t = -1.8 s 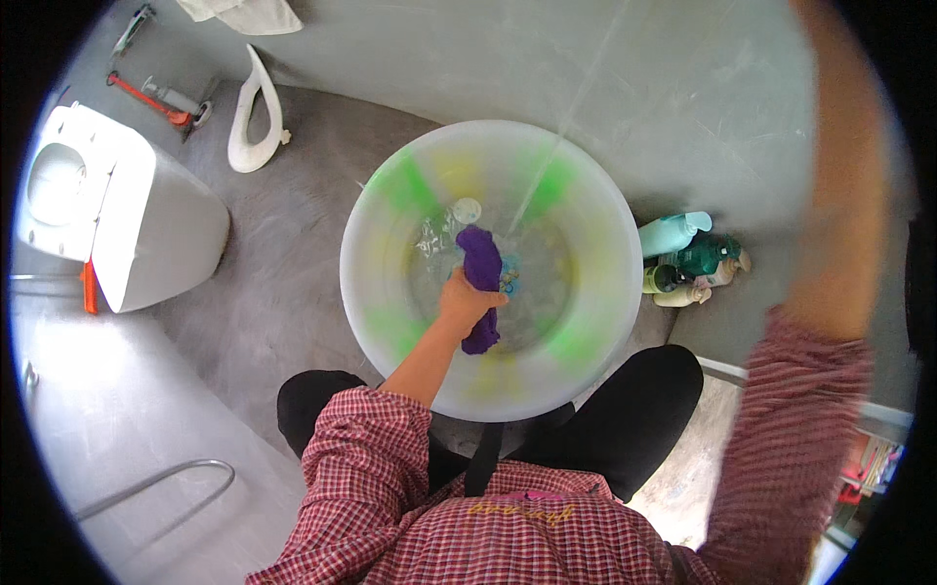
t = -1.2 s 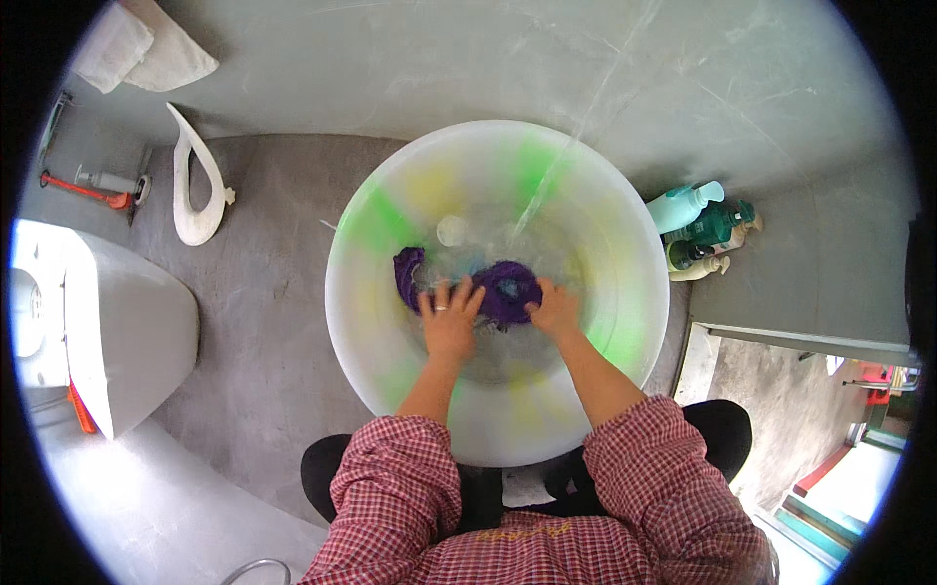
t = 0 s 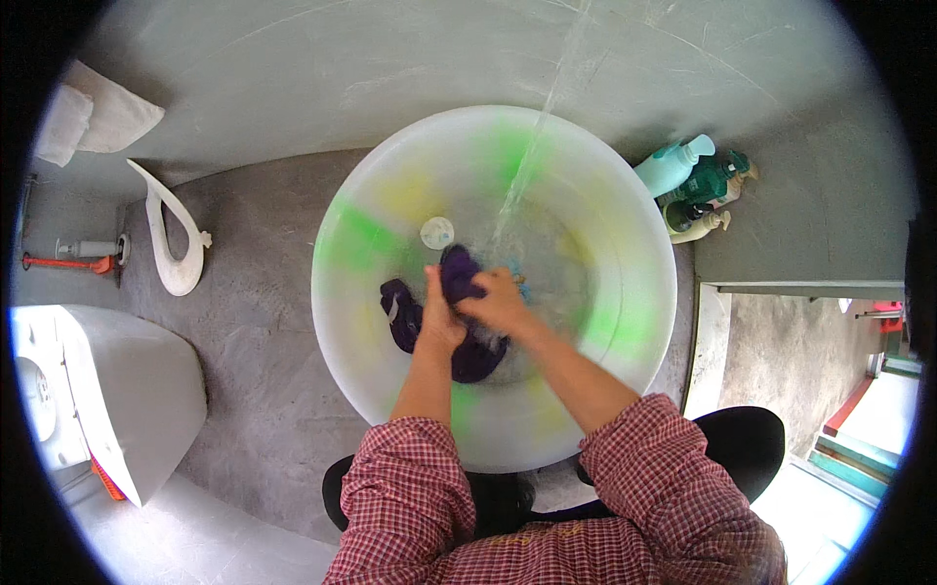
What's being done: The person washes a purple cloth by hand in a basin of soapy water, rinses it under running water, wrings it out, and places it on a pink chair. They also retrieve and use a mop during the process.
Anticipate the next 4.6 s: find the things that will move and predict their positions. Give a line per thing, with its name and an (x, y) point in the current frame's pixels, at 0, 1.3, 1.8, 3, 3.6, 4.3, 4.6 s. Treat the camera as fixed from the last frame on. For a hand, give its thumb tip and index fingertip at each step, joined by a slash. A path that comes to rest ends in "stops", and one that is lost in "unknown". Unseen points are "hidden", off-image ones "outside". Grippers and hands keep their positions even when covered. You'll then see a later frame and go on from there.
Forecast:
purple cloth: (463, 314) (480, 293) (441, 303) (478, 274) (503, 296) (445, 294) (472, 309)
left hand: (424, 271)/(445, 267) (447, 263)/(474, 270) (422, 272)/(449, 266) (440, 255)/(425, 277) (503, 306)/(527, 290) (422, 269)/(452, 275) (451, 272)/(467, 273)
right hand: (467, 309)/(477, 291) (533, 233)/(542, 230) (415, 316)/(427, 313) (514, 206)/(518, 213) (522, 224)/(505, 241) (417, 322)/(427, 321) (465, 251)/(473, 253)

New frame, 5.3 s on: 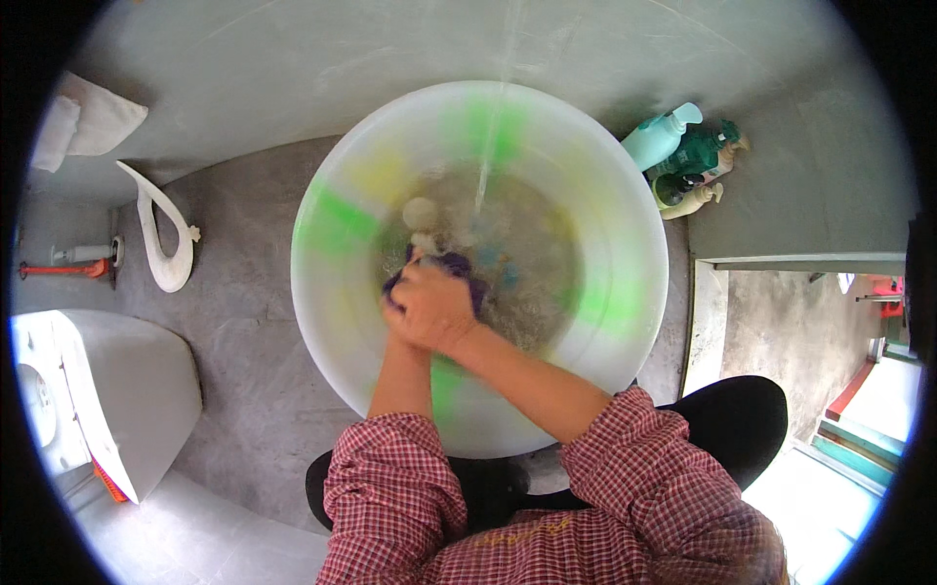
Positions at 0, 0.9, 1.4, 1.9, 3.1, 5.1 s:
purple cloth: (448, 278) (444, 284) (438, 286) (468, 275) (384, 117) hidden
left hand: (412, 253)/(436, 244) (426, 254)/(445, 247) (377, 256)/(412, 257) (450, 249)/(460, 254) unknown
right hand: (393, 308)/(407, 302) (410, 276)/(424, 269) (439, 263)/(447, 260) (493, 232)/(502, 233) unknown

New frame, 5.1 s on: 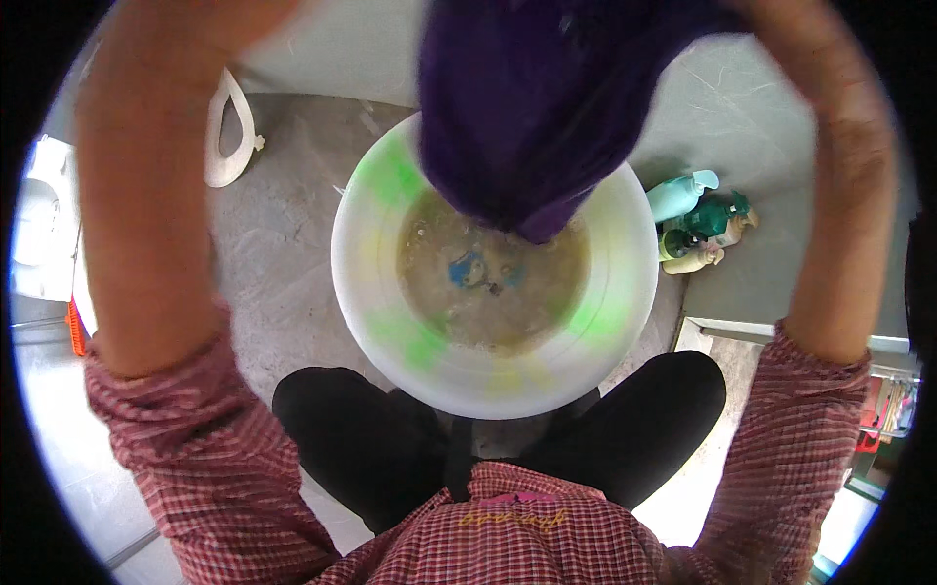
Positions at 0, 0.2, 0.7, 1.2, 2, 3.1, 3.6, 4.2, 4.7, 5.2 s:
purple cloth: hidden (496, 228) (533, 196) (532, 233) (505, 258) (471, 181) (486, 231) (503, 249) (501, 224) (512, 252)

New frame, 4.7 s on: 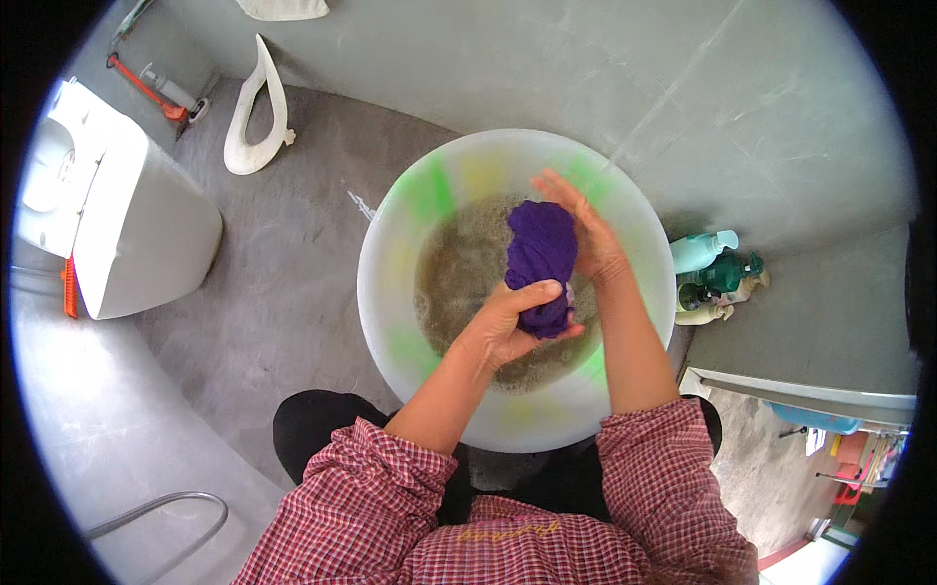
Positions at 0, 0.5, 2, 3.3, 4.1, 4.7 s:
purple cloth: (542, 263) (542, 290) (385, 353) (334, 57) (457, 10) (325, 275)
white basin with green and yellow patches: (515, 291) (515, 291) (495, 276) (472, 197) (348, 201) (485, 265)
left hand: (559, 292)/(559, 272) (576, 321)/(562, 315) (389, 418)/(384, 372) outside/(364, 23) outside (373, 308)/(352, 272)
right hand: (561, 193)/(534, 175) (507, 243)/(513, 243) (630, 358)/(648, 340) (607, 171)/(597, 189) (446, 353)/(440, 366) (587, 376)/(596, 371)

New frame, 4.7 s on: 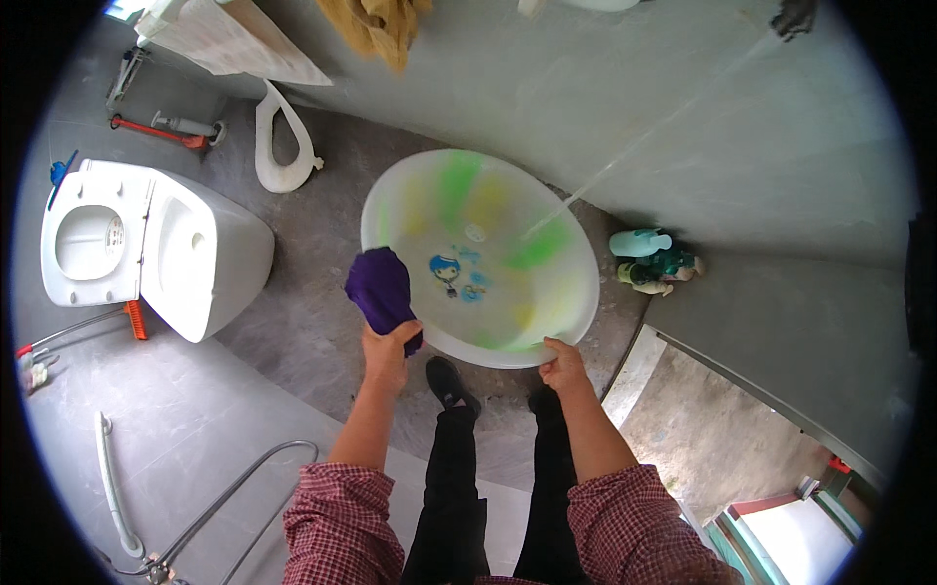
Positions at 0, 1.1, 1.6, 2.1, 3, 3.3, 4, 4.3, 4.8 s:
purple cloth: (382, 294) (518, 342) (527, 283) (536, 244) (532, 253) (532, 253) (532, 253) (532, 253) hidden
white basin with green and yellow patches: (480, 259) (514, 294) stops
left hand: (418, 326)/(403, 305) (508, 331)/(505, 338) (448, 297)/(446, 288) (469, 330)/(462, 316) (377, 456)/(374, 447) (365, 423)/(367, 408) (526, 445)/(518, 427) (603, 437)/(594, 418) (768, 423)/(768, 408)
right hand: (542, 338)/(552, 333) (520, 320)/(524, 310) (585, 276)/(582, 272) (553, 243)/(553, 238) (654, 523)/(649, 512) (601, 553)/(599, 547) (667, 557)/(663, 554) (674, 558)/(671, 555) (687, 547)/(675, 544)

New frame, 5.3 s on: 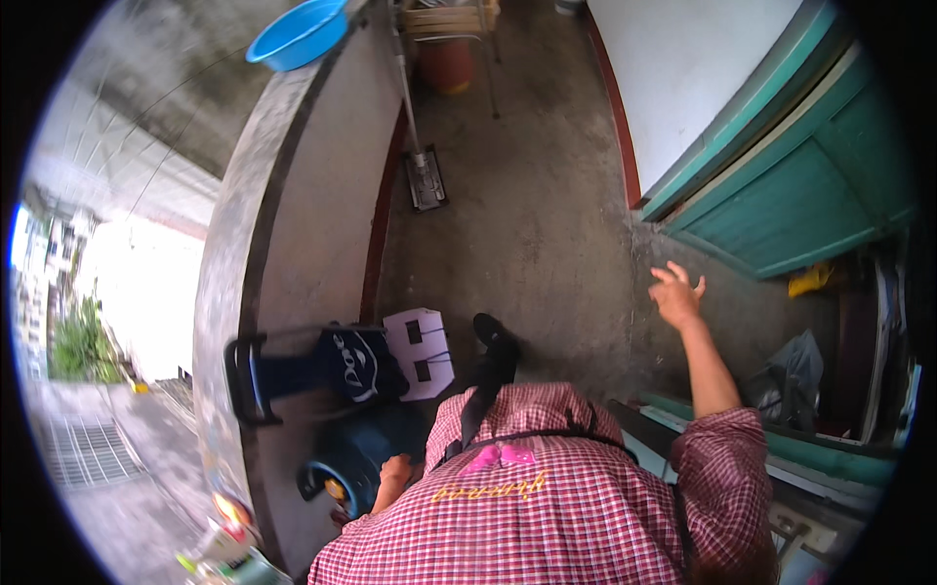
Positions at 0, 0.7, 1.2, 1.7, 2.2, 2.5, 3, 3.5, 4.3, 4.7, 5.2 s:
flat mop with metal handle: (406, 88) (406, 88) (406, 88) (406, 88) (408, 54) (407, 58) (358, 68) (359, 98) stops
left hand: (420, 460)/(410, 455) (394, 284)/(393, 285) (419, 249)/(420, 256) (434, 243)/(434, 252) (490, 186)/(488, 196) (421, 67)/(404, 76) (358, 21)/(359, 25) (347, 45)/(352, 47) (351, 43)/(355, 44) (355, 40)/(357, 40) (349, 47)/(349, 49)
right hand: (657, 301)/(661, 291) (610, 219)/(614, 223) (534, 107)/(535, 113) (408, 53)/(413, 54) (397, 59)/(408, 58) (396, 72)/(397, 69) (492, 50)/(496, 58) (546, 43)/(549, 50) (506, 16)/(514, 36) (492, 15)/(506, 29) (544, 29)/(558, 37)

